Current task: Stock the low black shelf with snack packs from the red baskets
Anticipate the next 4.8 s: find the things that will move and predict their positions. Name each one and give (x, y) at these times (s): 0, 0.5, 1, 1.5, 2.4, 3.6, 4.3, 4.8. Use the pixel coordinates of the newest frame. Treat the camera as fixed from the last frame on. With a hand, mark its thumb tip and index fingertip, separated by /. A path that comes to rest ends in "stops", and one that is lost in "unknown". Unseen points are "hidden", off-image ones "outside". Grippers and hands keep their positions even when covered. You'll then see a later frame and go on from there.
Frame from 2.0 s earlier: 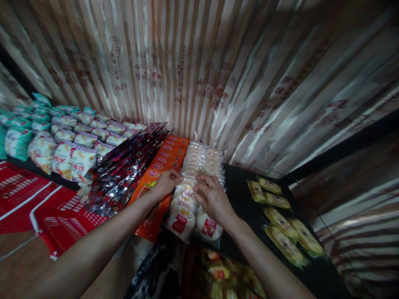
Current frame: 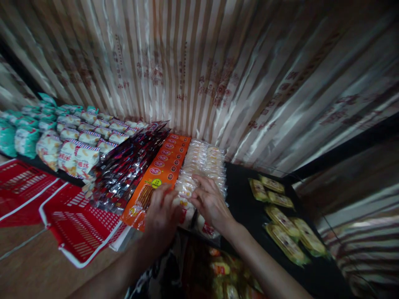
row of clear-wrapped round rice crackers: (188, 183) (187, 183) (186, 180) (179, 190) stops
left hand: (178, 203)/(178, 192) (189, 213)/(191, 195) (197, 190)/(204, 182) (211, 146)/(216, 148) (213, 146)/(216, 147) (214, 149)/(214, 149) (214, 147)/(215, 147) (214, 150)/(214, 151)
right hand: (192, 197)/(194, 201) (223, 187)/(219, 182) (238, 168)/(234, 165) (227, 149)/(224, 153) (227, 152)/(227, 154) (225, 151)/(223, 153) (222, 155)/(222, 158) (227, 152)/(226, 154)

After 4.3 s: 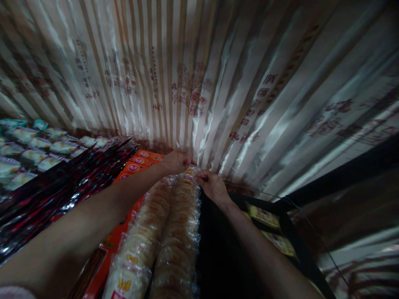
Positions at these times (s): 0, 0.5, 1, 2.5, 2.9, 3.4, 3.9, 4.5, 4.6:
row of clear-wrapped round rice crackers: (183, 228) (183, 229) (181, 232) (180, 235) (180, 238) (180, 238) (179, 241) stops
left hand: (187, 166)/(188, 166) (187, 171)/(187, 172) (187, 171)/(186, 170) (187, 179)/(185, 180) (185, 183)/(184, 183) (185, 183)/(183, 184) (185, 193)/(182, 190) (181, 192)/(182, 190) (181, 191)/(182, 189)
right hand: (196, 177)/(197, 180) (201, 174)/(201, 175) (196, 187)/(196, 189) (198, 189)/(198, 192) (198, 187)/(199, 191) (195, 199)/(195, 205) (195, 194)/(195, 201) (191, 211)/(195, 217) (191, 209)/(195, 216)

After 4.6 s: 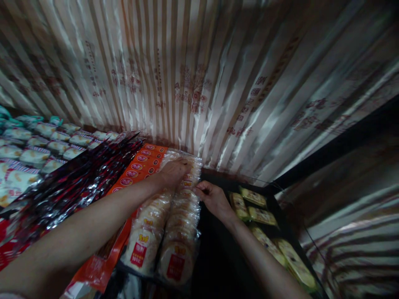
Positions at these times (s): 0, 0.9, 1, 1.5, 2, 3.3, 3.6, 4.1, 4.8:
left hand: (186, 176)/(186, 175) (183, 179)/(182, 181) (183, 179)/(183, 180) (184, 186)/(183, 184) (180, 189)/(180, 187) (176, 193)/(175, 194) (176, 194)/(176, 193) (177, 199)/(176, 199) (176, 203)/(174, 204)
right hand: (194, 188)/(197, 194) (194, 195)/(196, 199) (192, 198)/(194, 201) (192, 193)/(194, 197) (192, 204)/(196, 209) (190, 197)/(191, 198) (194, 209)/(199, 214) (190, 211)/(191, 217) (192, 231)/(198, 242)

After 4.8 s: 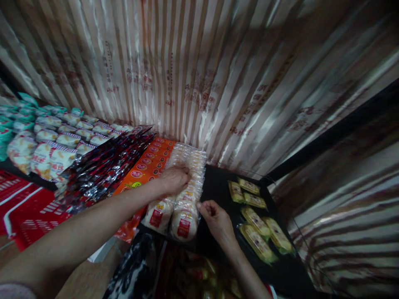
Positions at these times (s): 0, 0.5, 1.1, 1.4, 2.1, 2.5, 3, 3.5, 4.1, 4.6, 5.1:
row of clear-wrapped round rice crackers: (190, 194) (191, 192) (191, 192) (191, 193) (190, 190) stops
row of clear-wrapped round rice crackers: (168, 189) (168, 189) (168, 189) (168, 189) (168, 189) (168, 183) (168, 181) stops
left hand: (187, 184)/(185, 185) (186, 183)/(184, 186) (185, 190)/(183, 191) (185, 190)/(183, 190) (186, 194)/(185, 194) (170, 226)/(161, 208) (177, 223)/(165, 202) (178, 221)/(168, 201) (180, 220)/(169, 201) (180, 219)/(170, 199) (180, 216)/(170, 198)
right hand: (200, 204)/(204, 213) (197, 199)/(199, 207) (198, 200)/(200, 203) (195, 213)/(200, 212) (191, 201)/(194, 200) (192, 203)/(194, 201) (192, 204)/(192, 201) (196, 203)/(200, 190) (197, 198)/(199, 186) (201, 188)/(201, 179) (206, 183)/(205, 176)

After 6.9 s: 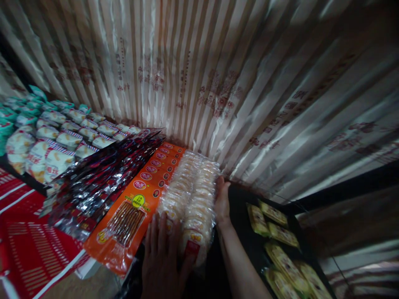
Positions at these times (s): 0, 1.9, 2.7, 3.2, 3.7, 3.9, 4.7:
row of clear-wrapped round rice crackers: (202, 208) (197, 207) (197, 204) (197, 204) (198, 207) (199, 207) (194, 203)
left hand: (183, 248)/(177, 221) (180, 241)/(174, 215) (180, 245)/(172, 217) (179, 243)/(172, 216) (178, 242)/(174, 215) (180, 244)/(173, 217) (176, 249)/(174, 223)
right hand: (231, 183)/(220, 173) (227, 180)/(217, 170) (226, 201)/(216, 189) (227, 199)/(218, 188) (224, 177)/(213, 169) (228, 175)/(216, 168) (238, 199)/(239, 189)

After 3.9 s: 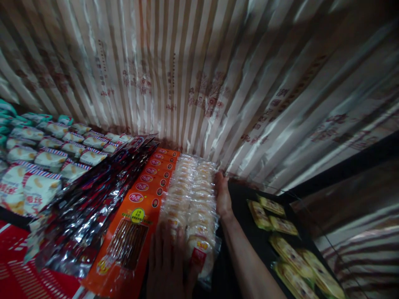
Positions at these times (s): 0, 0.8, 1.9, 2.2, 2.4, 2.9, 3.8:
small yellow snack pack: (259, 215) (259, 215) (270, 280) outside (282, 285) (249, 218) (221, 174)
left hand: (191, 257)/(181, 231) (187, 263)/(182, 238) outside outside/(261, 273) (261, 292)/(264, 276) (249, 238)/(238, 218) (230, 184)/(225, 178)
right hand: (228, 177)/(214, 169) (241, 200)/(239, 189) (293, 292)/(279, 275) outside/(308, 293) (321, 281)/(302, 275) (261, 225)/(254, 221) (226, 179)/(223, 177)

